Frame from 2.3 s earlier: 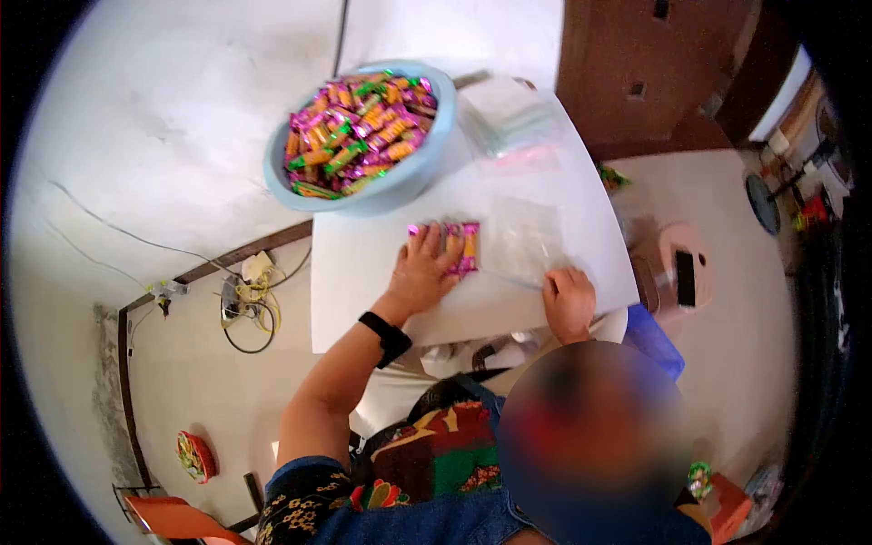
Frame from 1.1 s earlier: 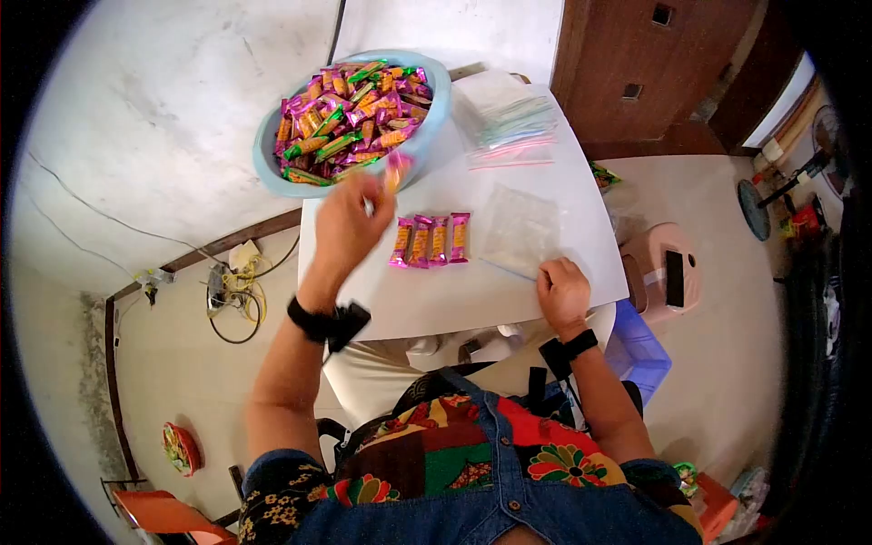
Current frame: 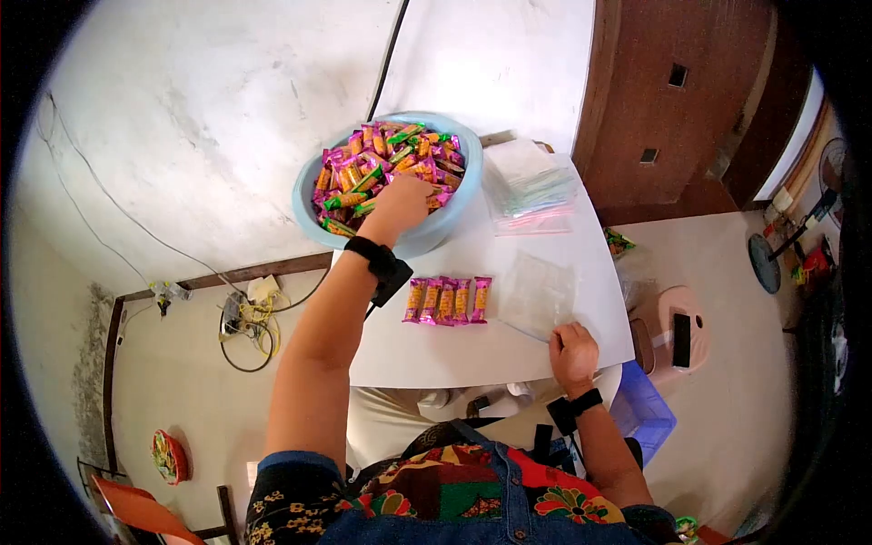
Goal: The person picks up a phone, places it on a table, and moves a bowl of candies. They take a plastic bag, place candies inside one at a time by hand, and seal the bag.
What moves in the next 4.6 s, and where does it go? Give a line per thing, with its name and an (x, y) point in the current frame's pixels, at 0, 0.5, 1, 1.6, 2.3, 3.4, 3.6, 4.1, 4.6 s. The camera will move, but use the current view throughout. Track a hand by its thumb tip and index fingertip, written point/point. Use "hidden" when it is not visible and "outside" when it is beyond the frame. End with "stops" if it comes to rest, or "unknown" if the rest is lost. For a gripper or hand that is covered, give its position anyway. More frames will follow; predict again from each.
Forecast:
purple and orange wrapped candy: hidden (399, 275) (403, 289) (407, 306) stops
left hand: (423, 203)/(427, 200) (408, 290)/(394, 280) (410, 265)/(402, 234) (398, 235)/(395, 214) (395, 190)/(389, 182) (373, 229)/(371, 228) (373, 211)/(380, 205) (373, 205)/(381, 199) (365, 310)/(352, 309)

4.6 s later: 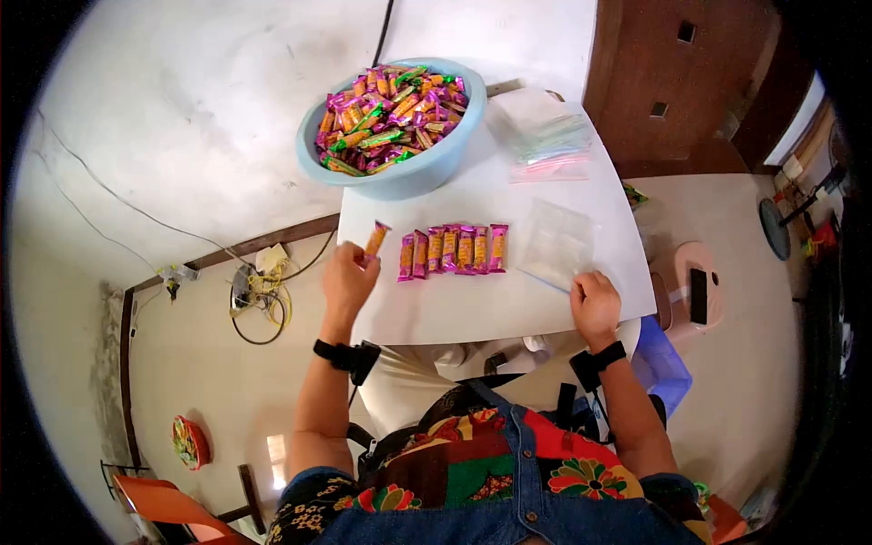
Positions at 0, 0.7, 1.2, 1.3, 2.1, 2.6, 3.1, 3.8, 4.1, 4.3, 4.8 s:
clear zip plastic bag: (556, 245) (556, 244) (558, 242) (558, 242) (559, 246) (560, 246) (564, 248) (563, 250) (564, 249) (565, 249) (544, 267)
purple and orange wrapped candy: (497, 248) (497, 248) (497, 248) (497, 248) (497, 248) (497, 248) (497, 248) (497, 248) (507, 251) (509, 253) (521, 313)
purple and orange wrapped candy: (376, 241) (393, 253) stops
purple and orange wrapped candy: hidden hidden hidden (324, 129) (375, 258) (377, 247) stops
left hand: (374, 260)/(360, 259) (317, 141)/(313, 141) (329, 138)/(322, 142) (320, 136)/(313, 142) (392, 295)/(386, 266) (427, 285)/(422, 245) (507, 265)/(492, 253) (491, 295)/(480, 275) (508, 275)/(496, 261) (500, 269)/(491, 259) (509, 331)/(500, 325)
right hand: (577, 287)/(580, 286) (575, 286)/(579, 285) (578, 285)/(581, 283) (577, 285)/(581, 284) (578, 287)/(581, 286) (578, 289)/(580, 286) (578, 289)/(581, 288) (577, 290)/(582, 289) (578, 289)/(581, 287) (578, 289)/(582, 288) (559, 300)/(561, 296)

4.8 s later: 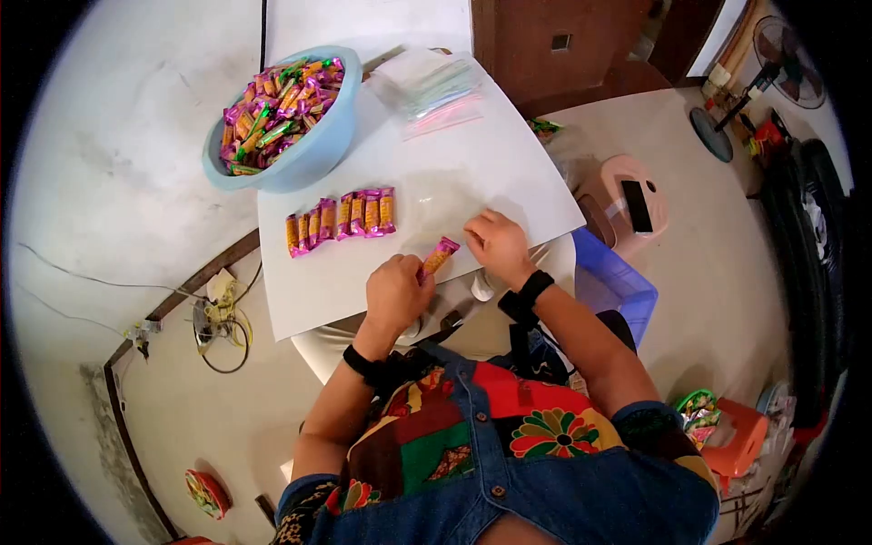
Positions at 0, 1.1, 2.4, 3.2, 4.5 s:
purple and orange wrapped candy: (437, 258) (423, 218) (425, 190) stops
purple and orange wrapped candy: (387, 210) (387, 210) (386, 206) (430, 269) (442, 200)
left hand: (427, 276)/(416, 273) (418, 249)/(416, 238) (388, 221)/(377, 220) (419, 288)/(420, 300) (437, 228)/(439, 225)
right hand: (471, 235)/(473, 230) (467, 254)/(470, 253) (465, 248)/(467, 247) stops

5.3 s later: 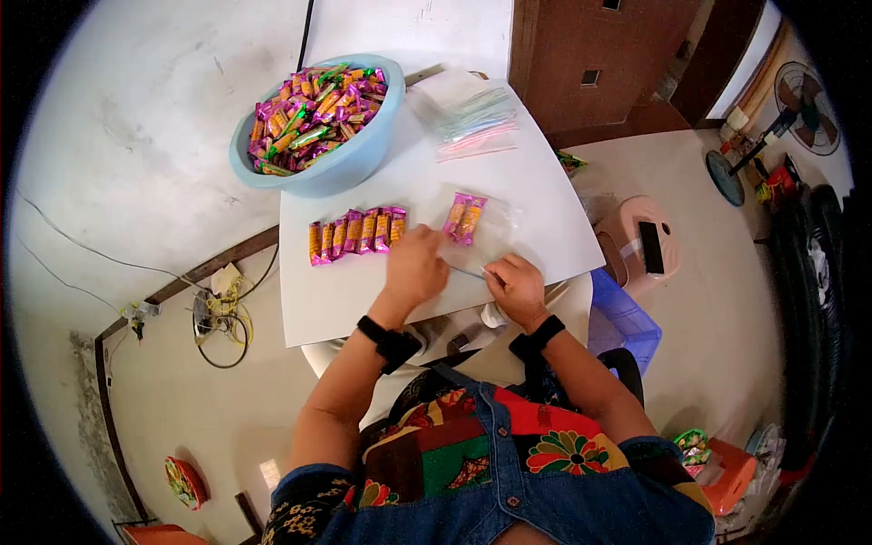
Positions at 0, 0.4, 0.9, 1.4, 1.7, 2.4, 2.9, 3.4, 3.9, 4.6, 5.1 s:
clear zip plastic bag: (480, 230) (479, 234) (480, 234) (487, 230) (488, 228) (487, 225) (484, 225) (477, 227) (462, 225) (468, 227) (473, 222)
purple and orange wrapped candy: (398, 228) (414, 233) (460, 277) (484, 254) (496, 242) (491, 238) (493, 216) (480, 205) (471, 213) stops
purple and orange wrapped candy: (383, 230) (383, 230) (383, 230) (383, 230) (383, 230) (383, 230) (383, 230) (383, 230) (383, 230) (438, 275) (480, 245)
left hand: (443, 257)/(441, 243) (404, 247)/(394, 244) (447, 291)/(435, 290) (464, 277)/(461, 261) (477, 268)/(489, 256) (473, 252)/(486, 246) (494, 248)/(493, 242) (483, 236)/(481, 230) (422, 246)/(407, 219) (426, 291)/(415, 288) (476, 261)/(465, 261)

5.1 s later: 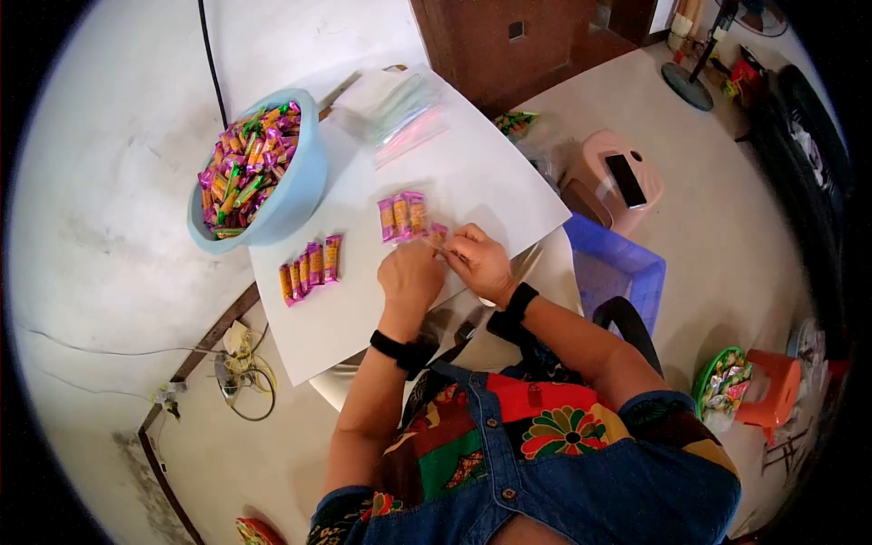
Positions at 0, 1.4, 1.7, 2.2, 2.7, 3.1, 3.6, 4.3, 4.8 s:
purple and orange wrapped candy: (433, 238) (429, 200) stops
purple and orange wrapped candy: (331, 258) (331, 258) (331, 258) (328, 245) (371, 275) (429, 245) (442, 232) (446, 212) (447, 202)
left hand: (432, 255)/(422, 259) (428, 222)/(425, 210) (423, 221)/(423, 211) (350, 255)/(337, 244) (366, 300)/(359, 295) (425, 267)/(413, 264) (438, 257)/(434, 248) (433, 233)/(437, 212) (429, 236)/(428, 210)

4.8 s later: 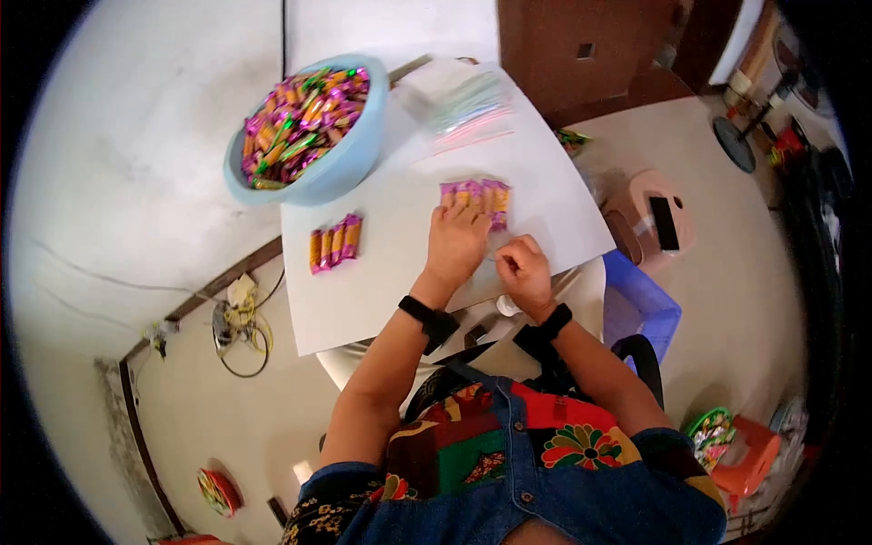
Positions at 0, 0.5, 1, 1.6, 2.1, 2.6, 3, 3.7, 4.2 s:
purple and orange wrapped candy: (352, 237) (371, 240) (460, 260) (484, 229) (484, 221) (477, 203) stops
purple and orange wrapped candy: (338, 243) (338, 243) (338, 243) (338, 243) (338, 243) (338, 243) (338, 243) (441, 257) (454, 266)
left hand: (478, 235)/(484, 209) (361, 251)/(354, 246) (452, 277)/(445, 267) (483, 246)/(484, 236) (483, 251)/(478, 240) (472, 226)/(465, 224) (387, 243)/(376, 234) (435, 276)/(425, 263) (441, 268)/(448, 270)

